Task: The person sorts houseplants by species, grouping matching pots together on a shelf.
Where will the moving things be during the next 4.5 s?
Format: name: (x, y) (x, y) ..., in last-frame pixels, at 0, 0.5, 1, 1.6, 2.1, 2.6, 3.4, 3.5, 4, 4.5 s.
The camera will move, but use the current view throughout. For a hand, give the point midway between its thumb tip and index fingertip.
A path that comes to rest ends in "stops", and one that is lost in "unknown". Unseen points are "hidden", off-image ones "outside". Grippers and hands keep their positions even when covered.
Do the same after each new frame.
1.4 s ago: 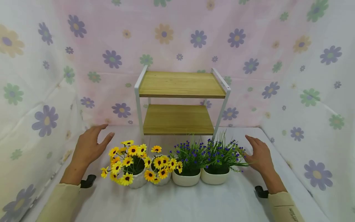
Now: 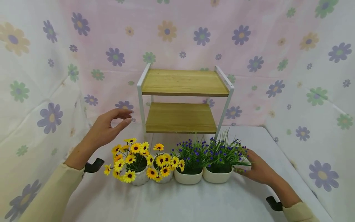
purple flowers in cream oval pot: (219, 165) (219, 165) (219, 166) (222, 164) (227, 153) (232, 140) (239, 117) (239, 112) (238, 92) (227, 68)
left hand: (128, 117) (138, 111) stops
right hand: (231, 159) (224, 168) (221, 167) (223, 166) (229, 157) (235, 141) (245, 122) (245, 117) (242, 97) (231, 73)

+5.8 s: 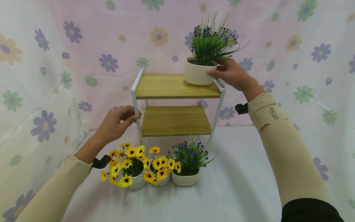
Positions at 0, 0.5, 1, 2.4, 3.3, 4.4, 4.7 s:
right hand: (204, 64) (202, 66) (203, 67) (217, 75) (223, 116) (200, 158) (194, 162)

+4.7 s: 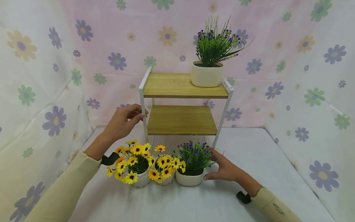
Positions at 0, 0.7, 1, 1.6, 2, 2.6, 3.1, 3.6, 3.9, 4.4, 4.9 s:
purple flowers in cream oval pot: (190, 168) (191, 168) (191, 168) (194, 164) (196, 157) (196, 141) (190, 117) (180, 87) (174, 73) (168, 66) (165, 63)
right hand: (199, 162) (191, 165) (191, 164) (193, 163) (196, 153) (198, 139) (194, 115) (183, 88) (178, 77) (173, 70) (169, 65)

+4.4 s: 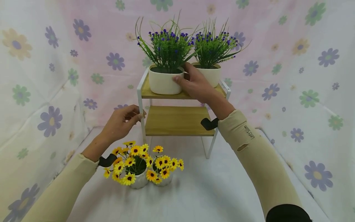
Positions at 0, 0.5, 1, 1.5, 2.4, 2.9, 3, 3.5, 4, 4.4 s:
purple flowers in cream oval pot: (167, 67) (163, 64) stops
right hand: (171, 70) (168, 66) (169, 64) (169, 65) (173, 74) (181, 94) (184, 100) (181, 127) (177, 141) (171, 151)

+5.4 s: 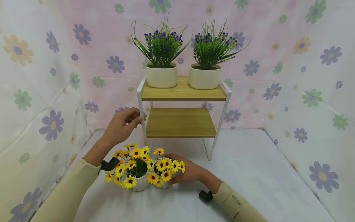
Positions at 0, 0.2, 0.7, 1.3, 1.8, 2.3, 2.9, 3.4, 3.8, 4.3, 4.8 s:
small yellow daisies in white pot: (165, 170) (165, 170) (165, 170) (168, 166) (174, 156) (184, 138) (191, 125) (192, 120) (195, 119) stops
right hand: (160, 169) (160, 169) (161, 168) (164, 164) (170, 154) (179, 141) (188, 127) (190, 122) (193, 119) (197, 116) (199, 121)

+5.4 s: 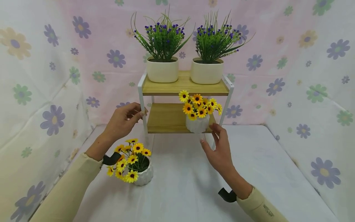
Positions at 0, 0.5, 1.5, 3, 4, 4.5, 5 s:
large yellow daisies in white pot: (136, 164) (136, 164) (136, 164) (138, 163) (158, 138) (162, 123) (162, 118)
right hand: (202, 132) (179, 150) (144, 163) (140, 164) (161, 139) (163, 125) (164, 118)

